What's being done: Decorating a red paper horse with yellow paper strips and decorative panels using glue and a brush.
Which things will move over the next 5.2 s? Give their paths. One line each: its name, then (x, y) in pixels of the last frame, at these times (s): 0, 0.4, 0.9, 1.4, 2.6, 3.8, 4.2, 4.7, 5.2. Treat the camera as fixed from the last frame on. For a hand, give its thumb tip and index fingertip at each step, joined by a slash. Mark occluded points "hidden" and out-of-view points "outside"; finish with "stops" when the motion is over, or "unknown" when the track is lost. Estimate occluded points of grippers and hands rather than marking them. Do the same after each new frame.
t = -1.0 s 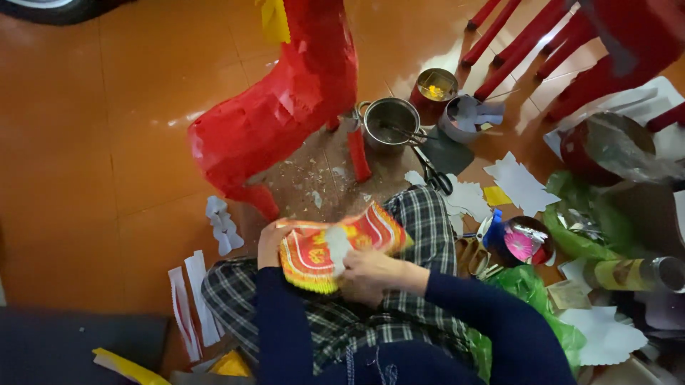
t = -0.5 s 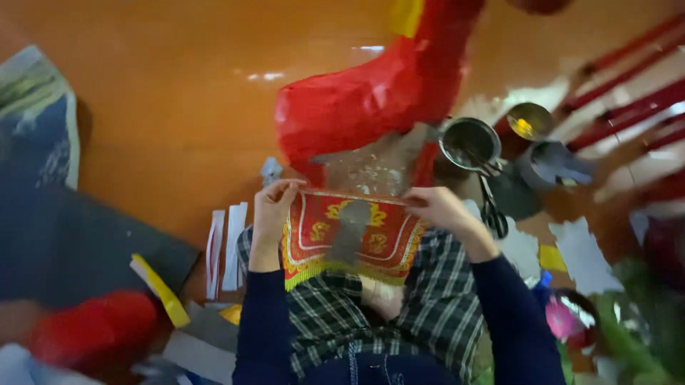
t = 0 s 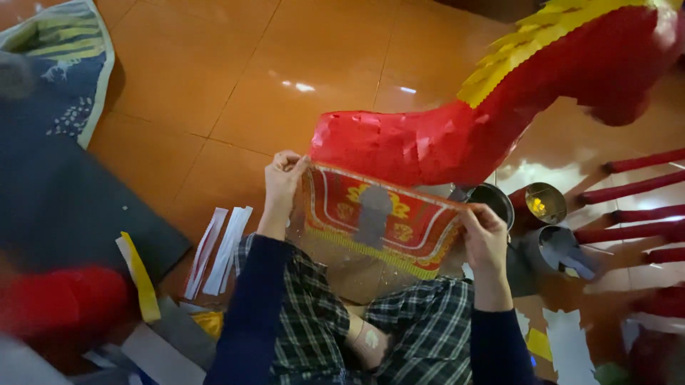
red and gold fringed decorative panel: (375, 218) (395, 201) (394, 192) (392, 190) (405, 198) (391, 194) (383, 196) (380, 193) (384, 188)
red paper horse with yellow mane: (439, 141) (439, 141) (439, 141) (430, 135) (439, 136) (423, 142) stops
left hand: (308, 158)/(305, 160) (322, 164)/(314, 167) (322, 165)/(314, 166) (322, 165)/(311, 165) (428, 174)/(421, 128) (300, 164)/(297, 160) (315, 190)/(312, 192) (318, 177)/(316, 182) (317, 166)/(317, 171)
right hand: (464, 208)/(465, 207) (476, 183)/(479, 185) (476, 177)/(483, 181) (469, 172)/(476, 174) (478, 177)/(489, 175) (489, 214)/(494, 210) (386, 200)/(381, 191) (331, 166)/(328, 130) (331, 161)/(331, 128)

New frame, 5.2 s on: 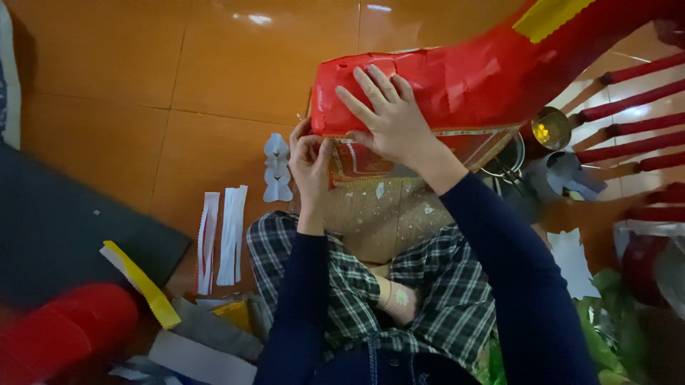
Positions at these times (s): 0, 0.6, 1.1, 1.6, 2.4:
left hand: (326, 138)/(326, 145) (315, 134)/(303, 118) (327, 138)/(303, 109) (324, 137)/(304, 112) (325, 135)/(311, 115)
right hand: (344, 132)/(339, 90) (407, 104)/(407, 71) (390, 173)/(389, 147) (485, 156)/(499, 135) (514, 132)/(529, 113)

